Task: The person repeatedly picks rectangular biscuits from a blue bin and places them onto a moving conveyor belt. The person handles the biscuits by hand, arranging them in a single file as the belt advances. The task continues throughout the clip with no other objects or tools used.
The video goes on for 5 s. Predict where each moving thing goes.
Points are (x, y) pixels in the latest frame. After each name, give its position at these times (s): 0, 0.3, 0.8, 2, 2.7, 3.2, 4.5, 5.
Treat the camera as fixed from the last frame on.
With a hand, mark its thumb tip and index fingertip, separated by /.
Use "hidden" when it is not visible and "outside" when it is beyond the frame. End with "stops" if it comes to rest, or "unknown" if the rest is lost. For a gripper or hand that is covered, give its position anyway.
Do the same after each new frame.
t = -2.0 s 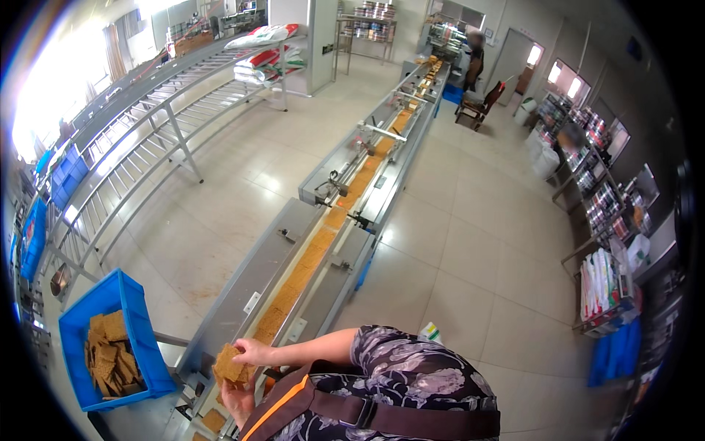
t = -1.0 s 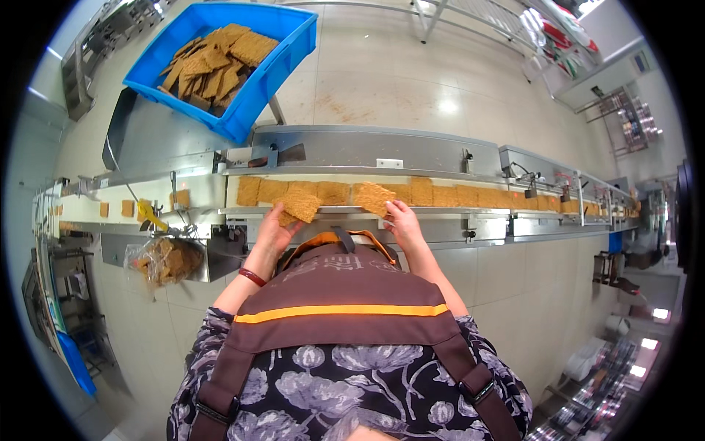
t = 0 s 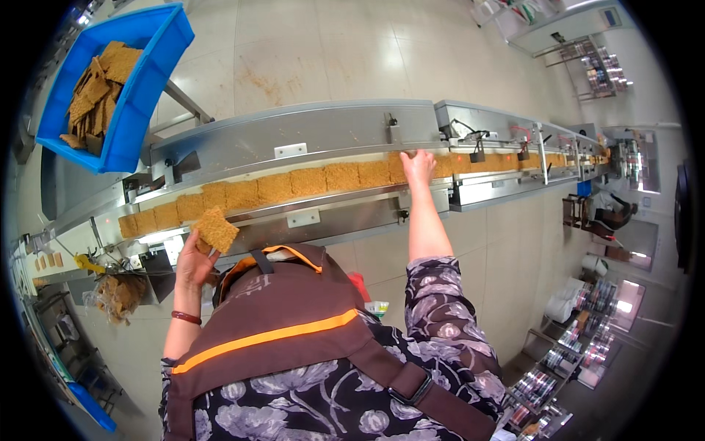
small stack of golden biscuits: (216, 230) (207, 235) (212, 236) (220, 234) (240, 228) (218, 241) (214, 237) (190, 261)
left hand: (195, 231)/(203, 222) (188, 236)/(196, 227) (191, 237)/(198, 230) (200, 234)/(208, 226) (222, 228)/(228, 218) (206, 244)/(210, 237) (201, 240)/(204, 236) (181, 270)/(183, 264)
right hand: (402, 155)/(416, 154) (422, 157)/(429, 157) (384, 162)/(390, 157) (406, 163)/(417, 163) (275, 220)/(279, 216) (250, 217)/(253, 216) (385, 171)/(392, 171) (136, 235)/(135, 222)

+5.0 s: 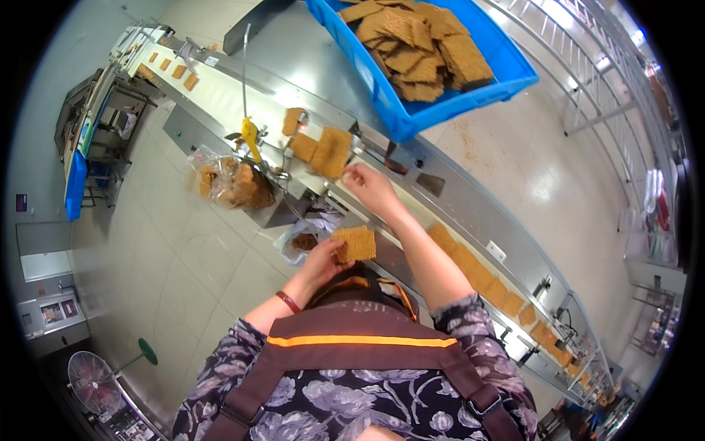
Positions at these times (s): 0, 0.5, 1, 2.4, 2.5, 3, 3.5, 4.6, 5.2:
small stack of golden biscuits: (355, 244) (324, 235) (364, 234) (380, 241) (398, 245) (453, 277) (440, 251) (384, 238) (412, 253)
square golden biscuit: hidden (338, 144) (435, 240) hidden hidden hidden hidden hidden hidden
square golden biscuit: hidden hidden hidden (474, 272) (503, 307) (540, 331) hidden hidden hidden
square golden biscuit: hidden hidden hidden hidden hidden hidden hidden (510, 298) (522, 309)
left hand: (340, 242)/(344, 238) (310, 232)/(313, 229) (351, 229)/(357, 226) (368, 230)/(375, 228) (388, 235)/(393, 234) (449, 268)/(452, 265) (435, 254)/(437, 251) (376, 239)/(375, 219) (404, 257)/(404, 238)
right hand: (347, 185)/(350, 171) (346, 153)/(353, 138) (445, 244)/(456, 237) (481, 286)/(485, 280) (509, 314)/(513, 313) (532, 328)/(538, 329) (456, 279)/(454, 276) (504, 288)/(515, 292) (523, 320)/(524, 321)

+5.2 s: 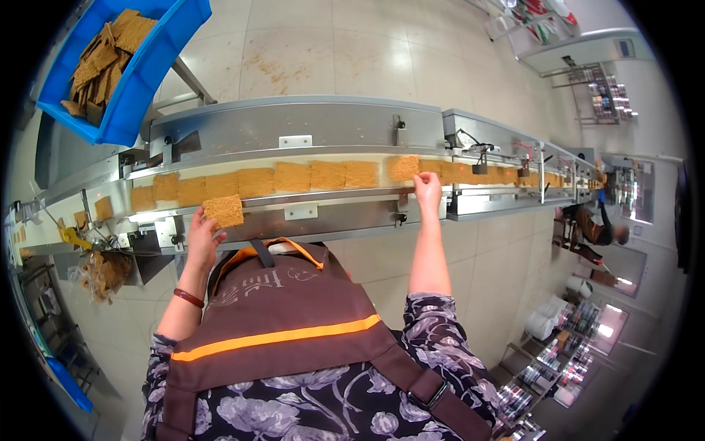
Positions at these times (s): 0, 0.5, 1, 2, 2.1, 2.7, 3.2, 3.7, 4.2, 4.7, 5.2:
small stack of golden biscuits: (222, 212) (224, 219) (152, 221) hidden hidden hidden hidden hidden hidden hidden hidden
square golden biscuit: hidden hidden hidden (125, 175) (126, 180) (226, 181) (190, 200) (130, 202) (142, 196) hidden hidden
left hand: (215, 222)/(208, 205) (215, 225)/(210, 212) (148, 230)/(143, 219) (121, 173)/(122, 164) (116, 174)/(118, 167) (219, 185)/(215, 172) (180, 205)/(178, 198) (122, 211)/(120, 203) (129, 196)/(125, 191) (107, 60)/(115, 57) (110, 55)/(92, 58)
right hand: (415, 176)/(419, 176) (318, 172)/(323, 166) (271, 185)/(278, 170) (251, 181)/(258, 181) (257, 183)/(264, 182) (301, 187)/(307, 183) (280, 204)/(283, 197) (281, 202)/(283, 195) (271, 214)/(272, 207) (272, 212)/(275, 204) (297, 231)/(301, 226)

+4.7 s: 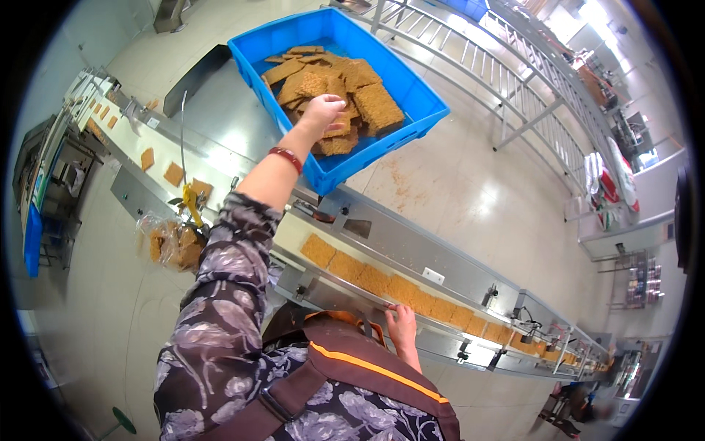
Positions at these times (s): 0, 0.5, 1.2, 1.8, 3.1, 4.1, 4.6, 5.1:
small stack of golden biscuits: hidden (314, 71) (317, 87) (301, 270) (315, 283) (295, 283) (303, 281) (330, 275)
square golden biscuit: hidden hidden hidden hidden (381, 278) (356, 263) hidden hidden
square golden biscuit: hidden hidden hidden hidden hidden hidden (305, 283) (353, 288)
left hand: (343, 99)/(345, 101) (331, 88)/(311, 70) (325, 92)/(319, 82) (297, 272)/(296, 265) (307, 273)/(312, 274) (276, 273)/(291, 274) (288, 275)/(303, 269) (325, 280)/(332, 272)
right hand: (388, 314)/(392, 309) (393, 334)/(398, 332) (396, 327)/(400, 323) (350, 277)/(357, 260) (392, 287)/(391, 286) (370, 268)/(370, 265) (341, 270)/(342, 268) (372, 291)/(370, 291)

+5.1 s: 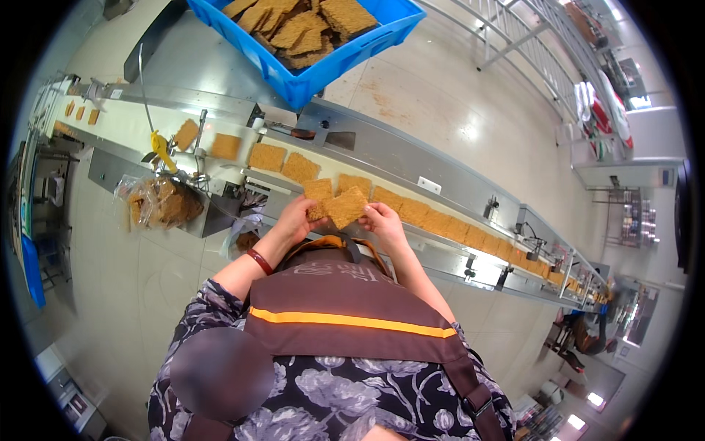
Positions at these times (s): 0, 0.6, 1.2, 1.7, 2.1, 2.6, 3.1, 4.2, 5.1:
small stack of golden biscuits: (318, 195) (314, 200) (318, 204) (305, 212) (306, 210) (327, 209) (343, 215) (354, 207) (386, 218)
square golden biscuit: (346, 206) (395, 203) hidden hidden hidden hidden hidden hidden hidden
square golden biscuit: hidden hidden hidden hidden hidden (405, 202) (444, 226) hidden hidden
left hand: (314, 202)/(320, 192) (313, 213)/(311, 195) (309, 213)/(308, 203) (296, 214)/(296, 211) (297, 213)/(297, 210) (319, 212)/(317, 207) (335, 213)/(334, 212) (343, 205)/(345, 204) (267, 20)/(257, 9)
right hand: (367, 206)/(364, 208) (401, 213)/(402, 213) (417, 212)/(421, 213) (361, 186)/(370, 179) (398, 193)/(401, 194) (405, 199)/(421, 197) (451, 237)/(456, 235) (370, 211)/(365, 210) (398, 226)/(398, 228)

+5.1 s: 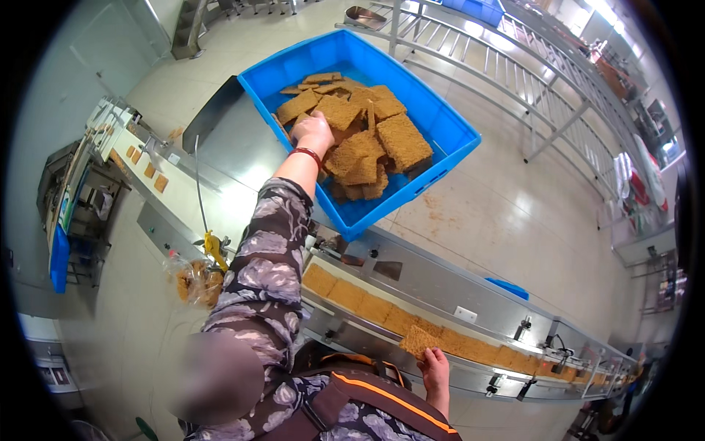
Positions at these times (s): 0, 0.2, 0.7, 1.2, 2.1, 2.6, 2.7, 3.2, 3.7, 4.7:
small stack of golden biscuits: (419, 342) (423, 339) (420, 332) (417, 349) (436, 330) hidden hidden hidden hidden hidden
stack of rectangular golden biscuits: (336, 114) (325, 115) (336, 114) (325, 119) (404, 322) (428, 325) (434, 329) (397, 333) (388, 328) (391, 337)
long rectangular golden biscuit: hidden hidden hidden hidden hidden (432, 321) (435, 322) (407, 322) (441, 325) (402, 326)
left hand: (324, 132)/(314, 116) (313, 131)/(308, 126) (327, 128)/(328, 122) (326, 136)/(325, 132) (376, 341)/(396, 340) (398, 357)/(419, 353) (400, 363)/(418, 343) (381, 311)/(399, 313) (375, 311)/(392, 312) (374, 318)/(393, 318)
right hand: (428, 350)/(429, 352) (433, 347)/(434, 349) (431, 338)/(431, 341) (426, 355)/(426, 357) (441, 329)/(450, 338) (428, 325)/(424, 315) (437, 326)/(431, 314) (416, 327)/(421, 312) (458, 332)/(456, 321) (428, 324)/(428, 319)

